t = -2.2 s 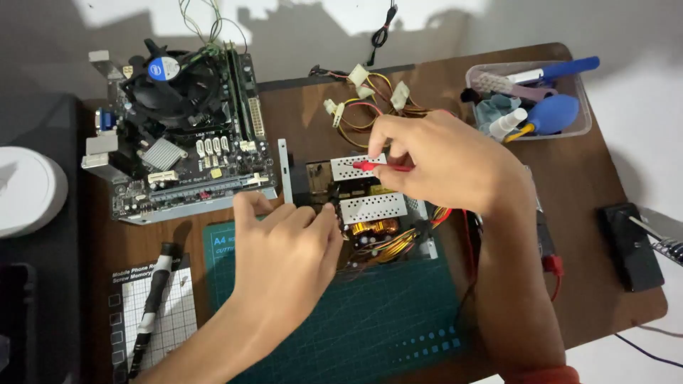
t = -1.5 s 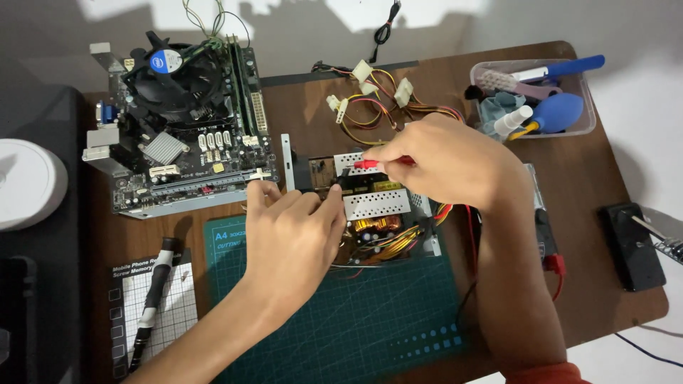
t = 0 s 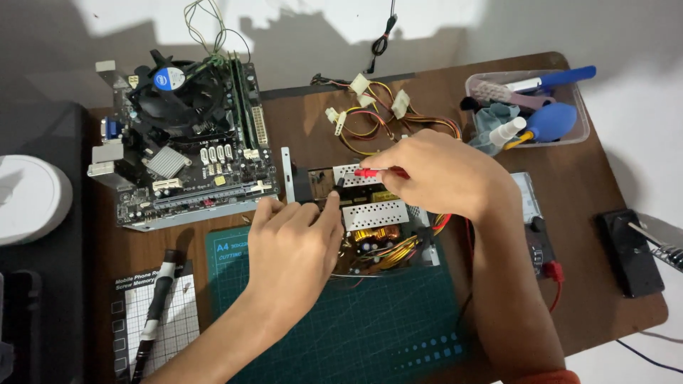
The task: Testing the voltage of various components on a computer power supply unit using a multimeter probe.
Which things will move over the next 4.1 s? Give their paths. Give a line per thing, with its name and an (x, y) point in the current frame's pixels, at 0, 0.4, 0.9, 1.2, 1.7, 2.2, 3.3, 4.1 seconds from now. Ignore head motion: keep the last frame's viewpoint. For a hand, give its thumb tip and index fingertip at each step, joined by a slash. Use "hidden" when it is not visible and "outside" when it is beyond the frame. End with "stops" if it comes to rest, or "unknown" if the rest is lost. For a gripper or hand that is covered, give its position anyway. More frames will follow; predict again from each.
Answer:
right hand: (397, 171)/(365, 173) (396, 171)/(360, 173) (395, 167)/(361, 172) (399, 167)/(366, 168) (394, 168)/(360, 171) (384, 180)/(364, 183) (385, 185)/(366, 179) (377, 183)/(364, 179)

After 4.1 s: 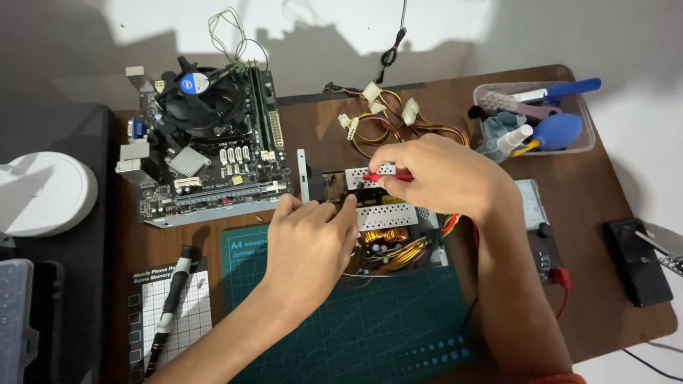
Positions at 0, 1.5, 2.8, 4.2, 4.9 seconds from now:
right hand: (389, 184)/(376, 180) (390, 184)/(379, 178) (394, 185)/(379, 179) (402, 183)/(391, 175) (399, 185)/(387, 177)

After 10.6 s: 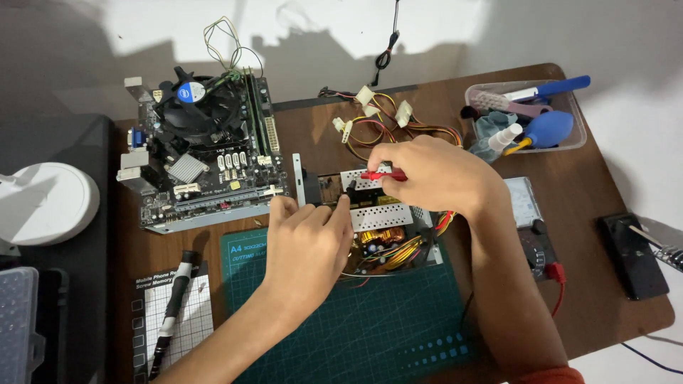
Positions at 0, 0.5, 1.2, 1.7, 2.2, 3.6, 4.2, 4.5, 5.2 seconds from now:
red multimeter probe: (383, 175) (390, 173) (392, 177) (393, 177) (397, 177) (380, 180) stops
right hand: (390, 183)/(373, 177) (395, 180)/(385, 172) (384, 180)/(390, 179) (395, 179)/(391, 177) (391, 183)/(399, 181) (383, 187)/(381, 180) (382, 187)/(376, 179) stops

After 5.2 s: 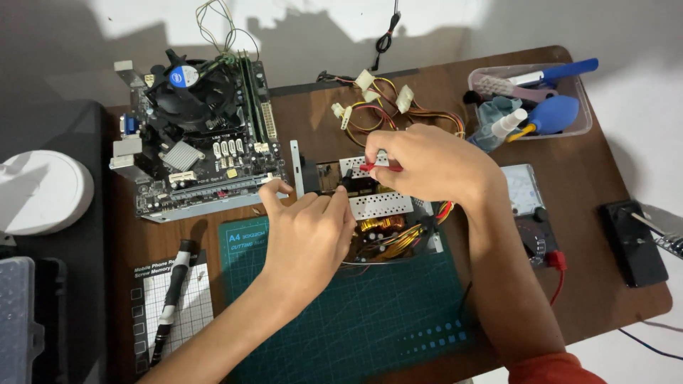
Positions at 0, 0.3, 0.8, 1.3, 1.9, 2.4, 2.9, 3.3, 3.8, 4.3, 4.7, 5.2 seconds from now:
red multimeter probe: (379, 167) (383, 169) (390, 166) (388, 166) (393, 164) (394, 166) (395, 167) (390, 164) (382, 167) (380, 168) (382, 162) (375, 165)
black multimeter probe: (345, 182) (351, 180) (357, 179) (356, 178) (359, 179) (360, 180) (360, 180) (350, 180) (347, 182) (347, 183) (344, 184) (340, 183)
right hand: (382, 175)/(378, 171) (385, 175)/(382, 170) (392, 175)/(394, 168) (390, 172)/(389, 166) (397, 175)/(390, 166) (395, 169)/(394, 169) (397, 171)/(396, 170) (395, 172)/(391, 166) (385, 174)/(382, 163) (385, 174)/(377, 170) (384, 169)/(376, 165) (374, 169)/(370, 167)

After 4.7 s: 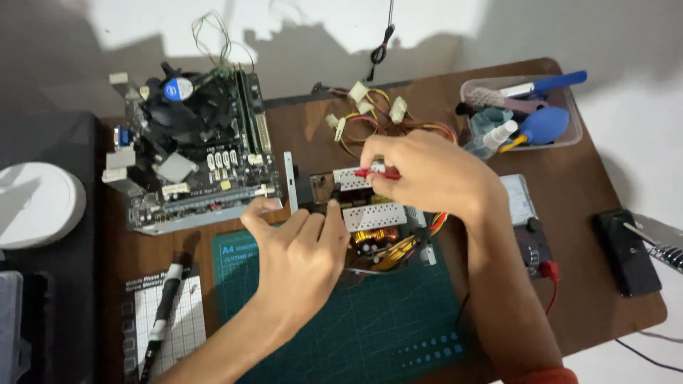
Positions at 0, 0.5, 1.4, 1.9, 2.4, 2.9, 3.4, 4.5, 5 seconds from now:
red multimeter probe: (374, 173) (366, 176) (366, 175) (364, 172) (363, 171) (357, 173) (367, 172) (369, 174) (373, 170)
right hand: (375, 180)/(368, 176) (366, 180)/(362, 177) (366, 176)/(362, 180) (370, 173)/(362, 175) (364, 172)/(364, 174) (362, 165)/(374, 179) (366, 177)/(365, 179) (356, 177)/(348, 174) (361, 173)/(355, 179)

